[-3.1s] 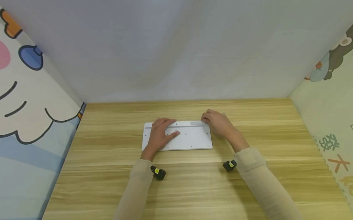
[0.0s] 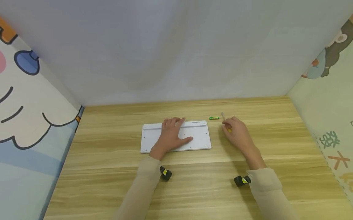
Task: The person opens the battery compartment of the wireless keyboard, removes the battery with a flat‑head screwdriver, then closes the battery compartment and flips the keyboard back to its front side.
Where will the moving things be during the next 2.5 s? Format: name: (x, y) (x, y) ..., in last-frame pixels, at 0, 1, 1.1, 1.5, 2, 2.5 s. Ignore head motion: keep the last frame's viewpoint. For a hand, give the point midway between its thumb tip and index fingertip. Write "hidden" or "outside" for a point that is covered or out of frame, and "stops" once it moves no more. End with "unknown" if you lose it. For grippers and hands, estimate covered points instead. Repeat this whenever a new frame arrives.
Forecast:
white wireless keyboard: (176, 136) (176, 136) (176, 136) (176, 137) (179, 132) (182, 122)
left hand: (186, 127) (202, 132) (203, 132) (203, 132) (204, 124) (202, 111)
right hand: (218, 124) (224, 127) stops

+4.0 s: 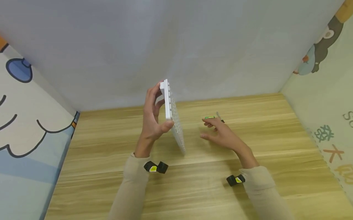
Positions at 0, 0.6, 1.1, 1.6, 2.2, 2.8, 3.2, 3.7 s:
white wireless keyboard: (174, 120) (176, 117) (175, 118) (173, 116) (175, 118) (176, 123) (175, 124) (176, 128)
left hand: (165, 100) (165, 97) (161, 94) (151, 96) (149, 108) (147, 119) (144, 124) (146, 130)
right hand: (198, 127) (185, 135) (182, 137) (189, 133) (199, 127) stops

